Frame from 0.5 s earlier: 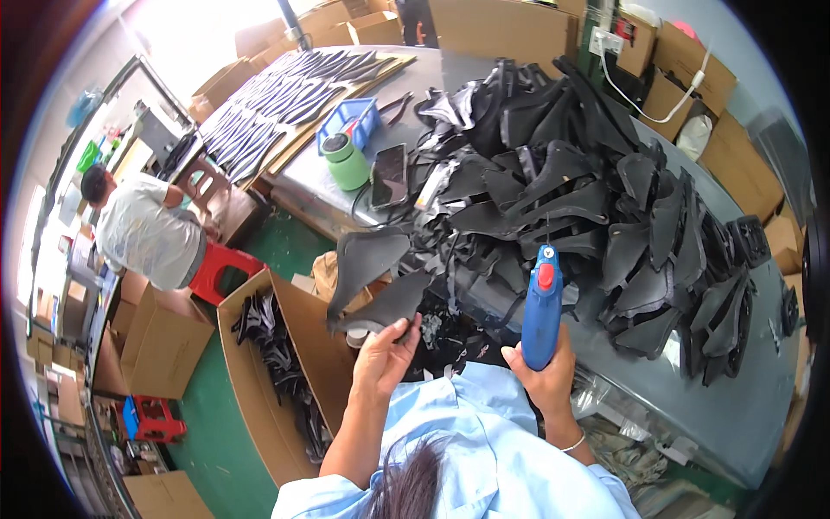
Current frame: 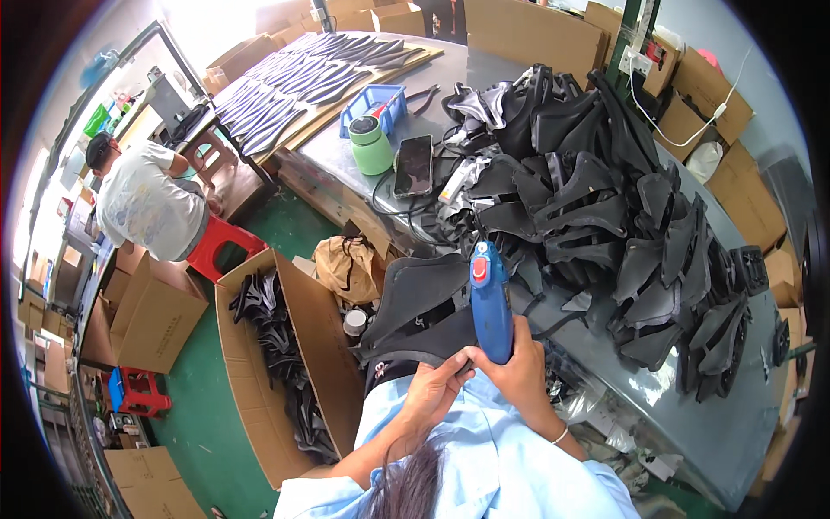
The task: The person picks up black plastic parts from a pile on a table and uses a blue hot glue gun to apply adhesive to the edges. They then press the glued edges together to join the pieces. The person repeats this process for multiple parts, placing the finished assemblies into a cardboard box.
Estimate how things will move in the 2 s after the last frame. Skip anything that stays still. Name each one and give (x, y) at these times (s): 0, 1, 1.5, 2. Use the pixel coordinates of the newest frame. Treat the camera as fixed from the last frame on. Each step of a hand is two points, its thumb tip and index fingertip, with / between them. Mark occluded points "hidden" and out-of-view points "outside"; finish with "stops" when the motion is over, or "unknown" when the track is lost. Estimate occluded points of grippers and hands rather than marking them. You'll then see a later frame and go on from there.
blue glue gun tool: (490, 305) (485, 277) (439, 313) (414, 329)
black V-shaped part: (418, 318) (428, 333) (379, 279) (385, 268)
left hand: (460, 354)/(467, 349) (412, 321)/(406, 301) (355, 279)/(356, 272) (368, 286)/(361, 272)
right hand: (470, 351)/(501, 328) (483, 321)/(493, 297) (435, 351)/(455, 317) (417, 368)/(431, 336)

